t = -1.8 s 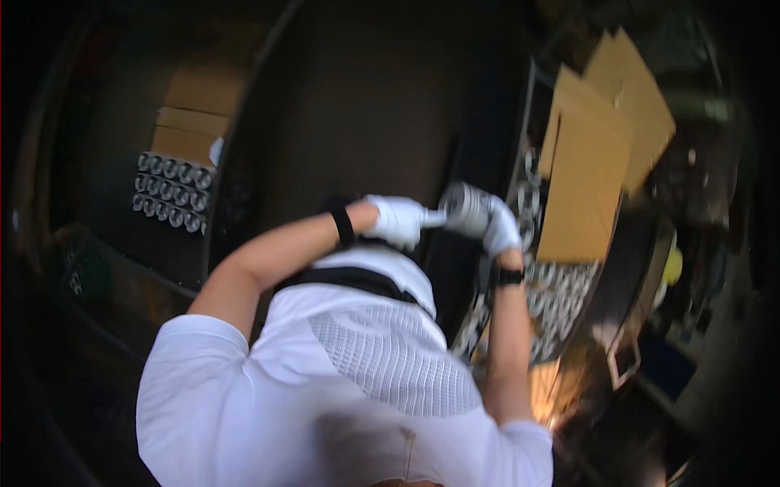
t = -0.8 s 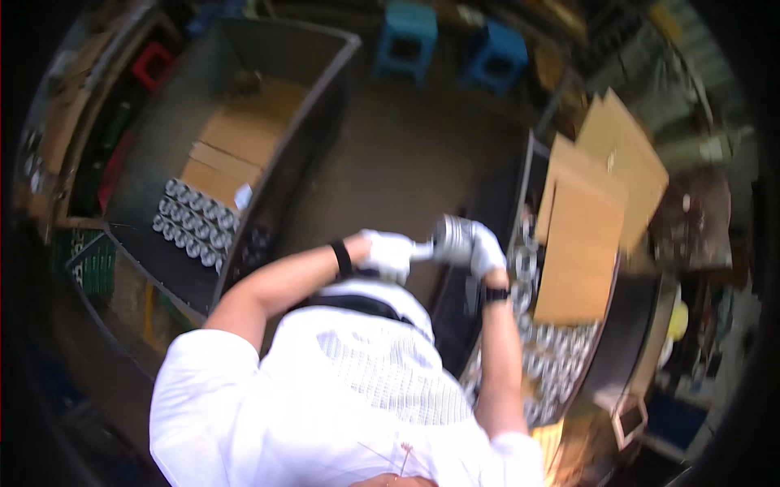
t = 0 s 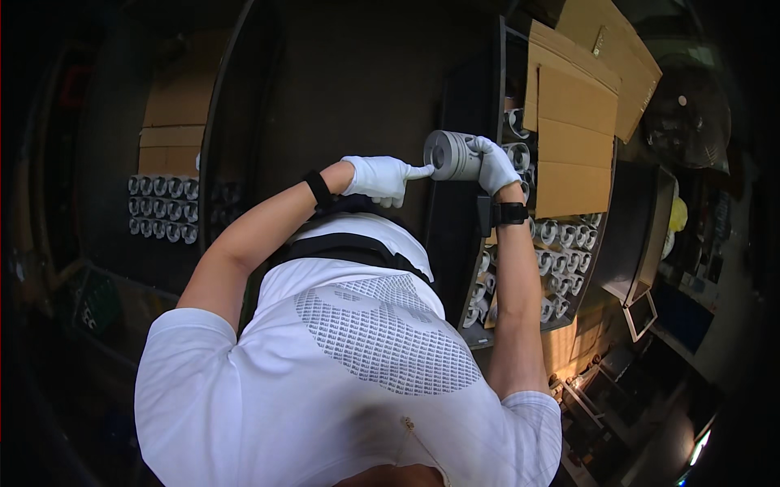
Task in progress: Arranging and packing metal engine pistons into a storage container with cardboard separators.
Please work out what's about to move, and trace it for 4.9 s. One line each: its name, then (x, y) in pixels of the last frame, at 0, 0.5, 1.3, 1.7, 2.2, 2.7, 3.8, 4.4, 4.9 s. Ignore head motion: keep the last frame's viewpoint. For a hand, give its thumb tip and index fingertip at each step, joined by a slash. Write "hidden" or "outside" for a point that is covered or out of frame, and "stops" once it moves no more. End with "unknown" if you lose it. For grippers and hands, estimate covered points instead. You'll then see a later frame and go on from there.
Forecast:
silver metal piston: (453, 156) (441, 159) (431, 160) (428, 164) (429, 158) (430, 158) (437, 182) (449, 204) (460, 208)
left hand: (389, 195)/(425, 171) (381, 193)/(416, 170) (370, 204)/(407, 177) (368, 209)/(404, 181) (356, 210)/(404, 185) (366, 205)/(407, 179) (385, 206)/(424, 198) (393, 196)/(418, 198) (422, 194)/(428, 191)
right hand: (470, 141)/(458, 138) (460, 144)/(449, 143) (451, 146)/(439, 144) (448, 147)/(436, 146) (447, 138)/(435, 138) (445, 138)/(433, 138) (420, 194)/(420, 185) (471, 200)/(464, 191) (484, 207)/(476, 199)

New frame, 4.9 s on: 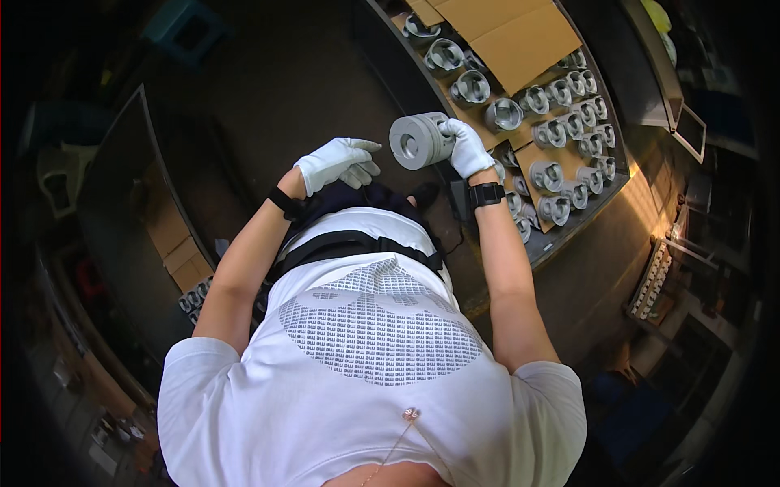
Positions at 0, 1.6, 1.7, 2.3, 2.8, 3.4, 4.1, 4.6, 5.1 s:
silver metal piston: (420, 140) (382, 138) (375, 138) (339, 134) (282, 79) (271, 75) (266, 35) (324, 4) outside
silver metal piston: hidden hidden hidden (246, 262) (269, 253) (277, 254) (272, 254) (204, 294) (177, 329)
left hand: (369, 156)/(379, 148) (239, 279)/(251, 268) (215, 305)/(224, 293) (224, 270)/(231, 272) (285, 245)/(289, 245) (296, 249)/(297, 252) (290, 248)/(286, 250) (223, 295)/(224, 292) (191, 322)/(183, 314)
right hand: (442, 124)/(429, 122) (390, 118)/(384, 122) (380, 121)/(374, 124) (331, 121)/(336, 121) (288, 81)/(289, 82) (272, 69)/(271, 68) (266, 32)/(269, 24) outside/(329, 3) outside

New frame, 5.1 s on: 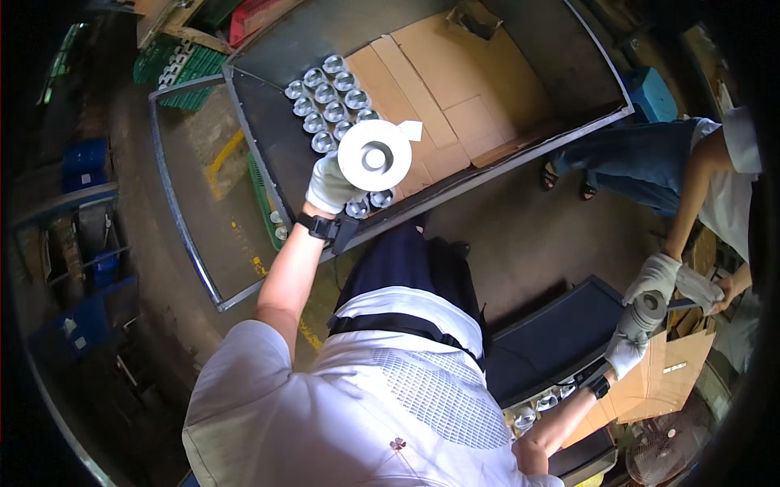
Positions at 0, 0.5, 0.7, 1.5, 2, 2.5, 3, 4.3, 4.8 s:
silver metal piston: (643, 314) (673, 327) (693, 328) hidden hidden hidden hidden hidden hidden
silver metal piston: (374, 155) (378, 165) (387, 157) (405, 146) (397, 163) (392, 142) (403, 181) stops
silver metal piston: (381, 197) (381, 197) (381, 197) (381, 197) (381, 197) (381, 197) (381, 197) (381, 197) (410, 129)
left hand: (371, 159)/(377, 137) (355, 126)/(378, 120) (364, 124)/(379, 112) (362, 134)/(364, 140) (360, 155)/(365, 150) (394, 154)/(394, 154) (401, 199)/(398, 195) (399, 184)/(395, 186) (394, 184)/(390, 180)
right hand: (639, 336)/(643, 323) (665, 358)/(669, 335) (684, 357)/(689, 330) (487, 210)/(472, 173) (465, 214)/(451, 185) (513, 335)/(512, 330) (492, 356)/(489, 354) (501, 344)/(496, 344) (500, 344)/(496, 342)

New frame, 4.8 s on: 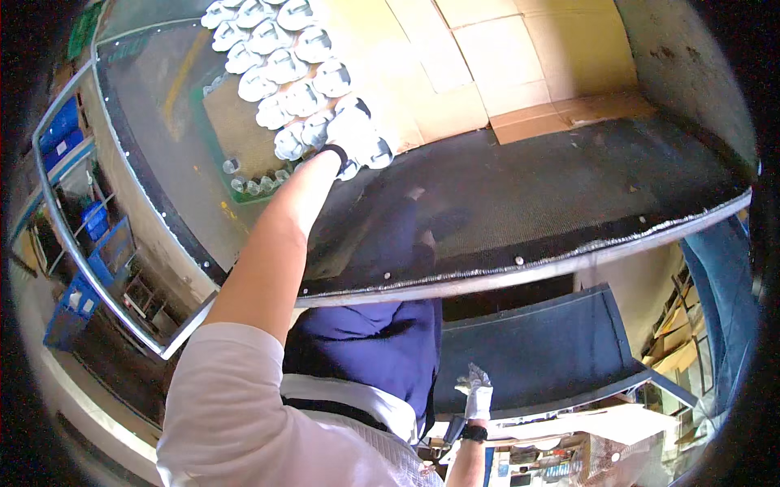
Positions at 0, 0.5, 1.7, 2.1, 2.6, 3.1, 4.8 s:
silver metal piston: (352, 114) (320, 115) (169, 90) (248, 118) (361, 107) (358, 112) (378, 154)
left hand: (369, 137)/(363, 129) (303, 131)/(313, 107) (127, 27)/outside (277, 125)/(303, 103) (368, 124)/(362, 124) (372, 132)/(366, 129) (309, 78)/(331, 54)
right hand: (473, 373)/(470, 365) (480, 364)/(476, 355) (487, 355)/(487, 345) (486, 355)/(484, 345) (461, 375)/(461, 369) (466, 375)/(464, 368) (474, 376)/(476, 364)

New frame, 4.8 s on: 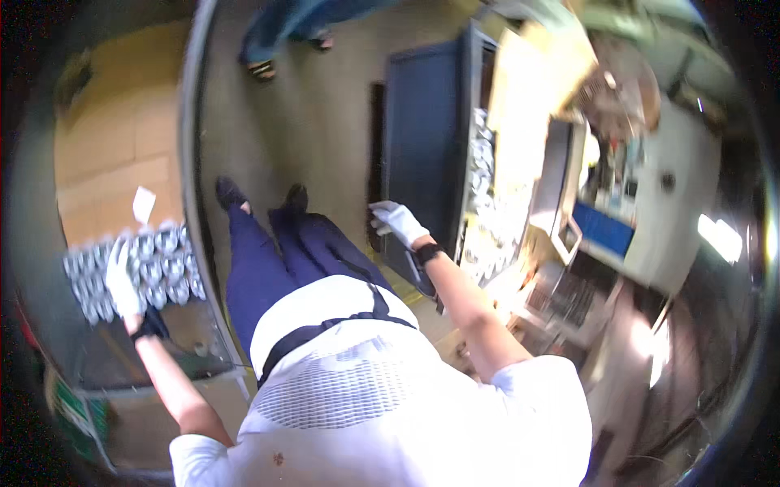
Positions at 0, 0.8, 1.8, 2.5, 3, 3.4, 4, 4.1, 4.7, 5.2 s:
silver metal piston: hidden outside (322, 102) (488, 235) (509, 269) (511, 267) (497, 260) (497, 254) (496, 240) (496, 240)
left hand: (119, 262)/(116, 248) (175, 84)/(221, 53) (315, 54)/(336, 46) (487, 219)/(483, 226) (515, 254)/(509, 266) (519, 262)/(510, 259) (515, 258)/(504, 259) (514, 250)/(502, 251) (494, 217)/(483, 219) (496, 205)/(483, 205)
right hand: (379, 211)/(374, 206) (455, 250)/(455, 245) (458, 198)/(456, 185) (492, 241)/(487, 238) (527, 282)/(521, 275) (518, 280)/(509, 274) (499, 267)/(497, 265) (500, 260)/(498, 258) (487, 241)/(484, 241) (500, 245)/(498, 244)

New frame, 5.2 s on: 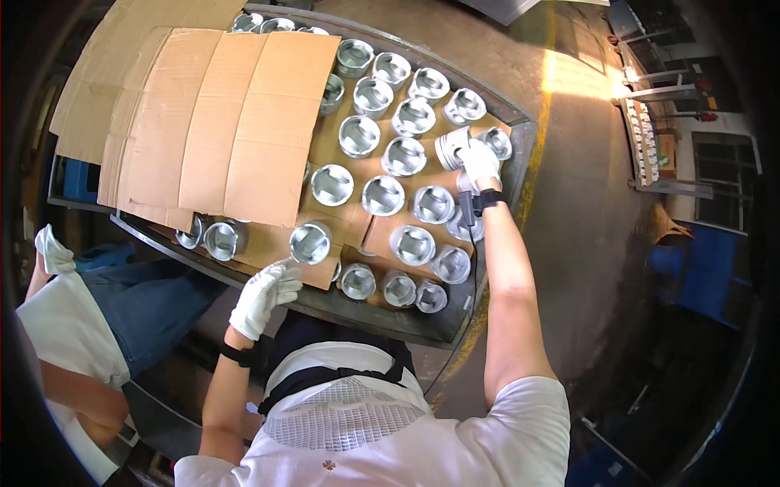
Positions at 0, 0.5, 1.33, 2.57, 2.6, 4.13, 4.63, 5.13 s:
silver metal piston: (455, 149) (479, 211) (422, 257) (438, 200) (439, 193) (446, 254) (422, 295) (422, 290)
left hand: (278, 269)/(293, 262) (343, 266)/(356, 253) (378, 281)/(389, 256) (317, 463)/(316, 466) (328, 463)/(327, 466) (244, 400)/(250, 406) (393, 267)/(407, 251) (409, 277)/(394, 240)
right hand: (461, 152)/(463, 149) (448, 223)/(461, 192) (447, 235)/(439, 235) (461, 180)/(448, 181) (464, 178)/(451, 177) (477, 242)/(464, 224) (442, 275)/(431, 255) (432, 280)/(425, 263)

